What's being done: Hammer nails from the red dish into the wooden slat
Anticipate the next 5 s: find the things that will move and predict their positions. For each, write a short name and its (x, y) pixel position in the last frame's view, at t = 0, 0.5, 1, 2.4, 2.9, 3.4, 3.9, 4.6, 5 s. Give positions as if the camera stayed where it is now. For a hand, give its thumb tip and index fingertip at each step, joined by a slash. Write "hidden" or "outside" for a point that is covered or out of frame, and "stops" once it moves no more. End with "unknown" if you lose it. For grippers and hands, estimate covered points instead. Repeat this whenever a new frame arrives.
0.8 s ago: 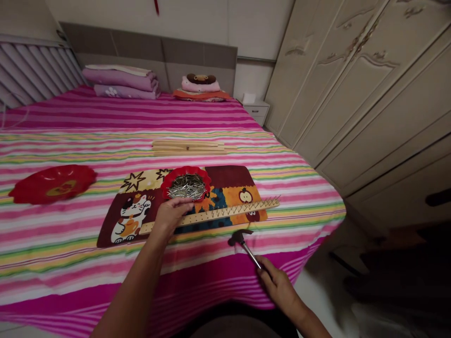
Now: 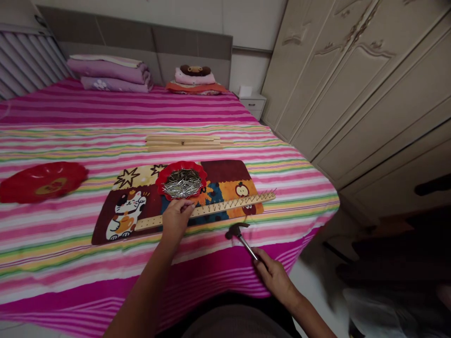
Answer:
steel nail: (195, 205) (202, 208) (203, 210) hidden hidden hidden hidden hidden hidden
steel nail: hidden hidden hidden hidden hidden (182, 183) (190, 202) (195, 208) (197, 207)
left hand: (195, 205)/(194, 205) (205, 208)/(202, 208) (204, 211)/(204, 212) (182, 197)/(184, 195) (185, 188)/(185, 191) (183, 185)/(183, 183) (193, 204)/(191, 201) (199, 207)/(197, 207) (198, 207)/(198, 208)

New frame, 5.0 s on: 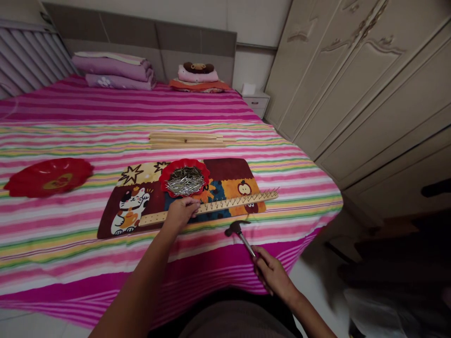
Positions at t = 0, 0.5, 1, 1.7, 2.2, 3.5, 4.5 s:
claw hammer: (248, 247) (233, 229) (227, 218) (247, 243) stops
steel nail: hidden hidden hidden hidden (186, 183) hidden (190, 201)
left hand: (201, 204)/(200, 205) (202, 205)/(202, 207) (201, 206)/(202, 209) (192, 186)/(192, 188) (188, 184)/(189, 181) (179, 200)/(181, 194) (190, 203)/(189, 199)
right hand: (253, 255)/(248, 249) (243, 246)/(235, 233) (237, 233)/(228, 219) (255, 254)/(248, 247) stops

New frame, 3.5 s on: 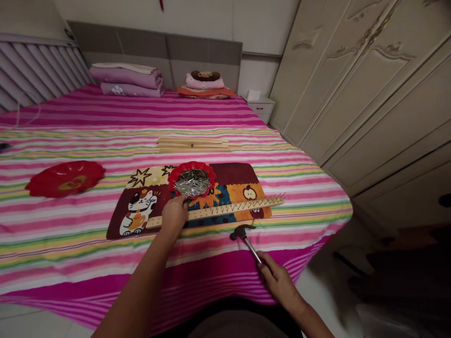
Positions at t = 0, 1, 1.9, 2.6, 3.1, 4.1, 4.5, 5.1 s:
claw hammer: (252, 251) (252, 251) (253, 251) (239, 232) (233, 231) (251, 248) stops
steel nail: hidden (196, 204) (205, 209) (207, 214) (207, 212) hidden hidden hidden
steel nail: hidden hidden hidden hidden hidden hidden (193, 183) (196, 207)
left hand: (185, 203)/(187, 197) (196, 206)/(195, 202) (208, 210)/(206, 210) (206, 214)/(208, 217) (205, 214)/(208, 217) (197, 186)/(199, 188) (193, 184)/(195, 182) (199, 207)/(197, 205)
right hand: (260, 262)/(253, 254) (260, 263)/(253, 254) (260, 262)/(253, 254) (249, 251)/(240, 234) (244, 249)/(235, 230) (260, 260)/(253, 252) stops

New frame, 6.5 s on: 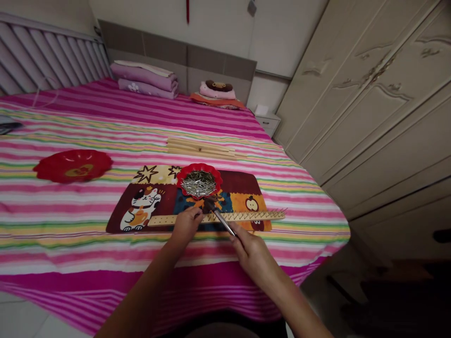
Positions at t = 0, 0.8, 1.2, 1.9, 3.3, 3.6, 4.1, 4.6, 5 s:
claw hammer: (223, 223) (248, 263) (248, 263) (247, 262) (250, 265) (249, 265) (243, 259) (227, 235) (250, 263)
steel nail: hidden hidden hidden (191, 182) (201, 214) (203, 215) (204, 218) (203, 218) hidden
left hand: (204, 214)/(203, 219) (189, 183)/(189, 183) (188, 185)/(189, 187) (191, 183)/(191, 184) (204, 215)/(199, 214) (204, 215)/(203, 216) (203, 219)/(205, 221) (202, 220)/(204, 223) (196, 200)/(199, 199)
right hand: (233, 238)/(226, 222) (256, 276)/(249, 270) (255, 275)/(247, 270) (256, 275)/(248, 269) (257, 277)/(250, 269) (257, 277)/(250, 269) (251, 276)/(243, 261) (237, 252)/(228, 235) (257, 276)/(250, 265)

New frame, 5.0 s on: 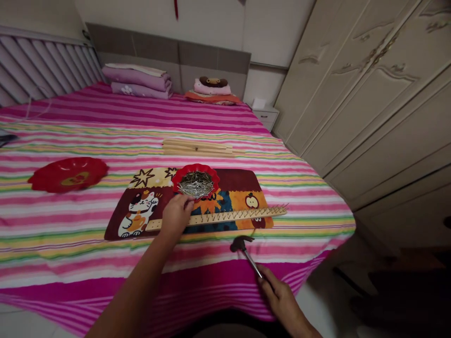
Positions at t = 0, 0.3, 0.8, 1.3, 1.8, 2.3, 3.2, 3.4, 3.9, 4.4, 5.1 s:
claw hammer: (252, 263) (253, 261) (252, 260) (253, 261) (245, 259) (213, 224) (251, 259) stops
steel nail: hidden hidden (193, 191) (194, 214) (196, 215) (195, 217) hidden hidden hidden hidden hidden
steel nail: hidden hidden hidden hidden hidden hidden hidden hidden (191, 188) (190, 207) (189, 214)
left hand: (193, 202)/(196, 201) (194, 196)/(195, 196) (194, 194)/(193, 193) (197, 215)/(193, 214) (196, 217)/(196, 217) (195, 218)/(195, 221) (191, 192)/(192, 194) (192, 193)/(192, 195) (193, 192)/(191, 190) (192, 208)/(189, 204) (191, 215)/(189, 213)
right hand: (260, 277)/(253, 265) (260, 273)/(254, 264) (260, 274)/(253, 265) (261, 275)/(254, 266) (255, 277)/(247, 263) (224, 239)/(215, 222) (259, 272)/(252, 264) stops

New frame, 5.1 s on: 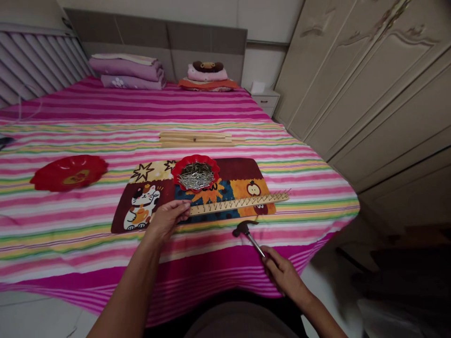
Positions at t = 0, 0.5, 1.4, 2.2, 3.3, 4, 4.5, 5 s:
claw hammer: (255, 244) (255, 244) (218, 216) (252, 244) (252, 244) (252, 245) (252, 246) (231, 233)
steel nail: (190, 205) (197, 208) (199, 211) hidden hidden hidden hidden hidden
steel nail: hidden hidden hidden hidden (183, 193) (188, 204) (190, 207) (191, 209)
left hand: (192, 205)/(190, 203) (199, 209)/(196, 210) (197, 213)/(197, 216) (191, 185)/(194, 184) (184, 193)/(181, 190) (190, 204)/(188, 204) (190, 206)/(190, 206) (191, 208)/(193, 209)
right hand: (263, 256)/(257, 249) (264, 257)/(258, 249) (230, 233)/(221, 217) (261, 256)/(254, 247) (260, 256)/(254, 248) (261, 257)/(254, 248) (260, 258)/(254, 250) (243, 249)/(233, 235)

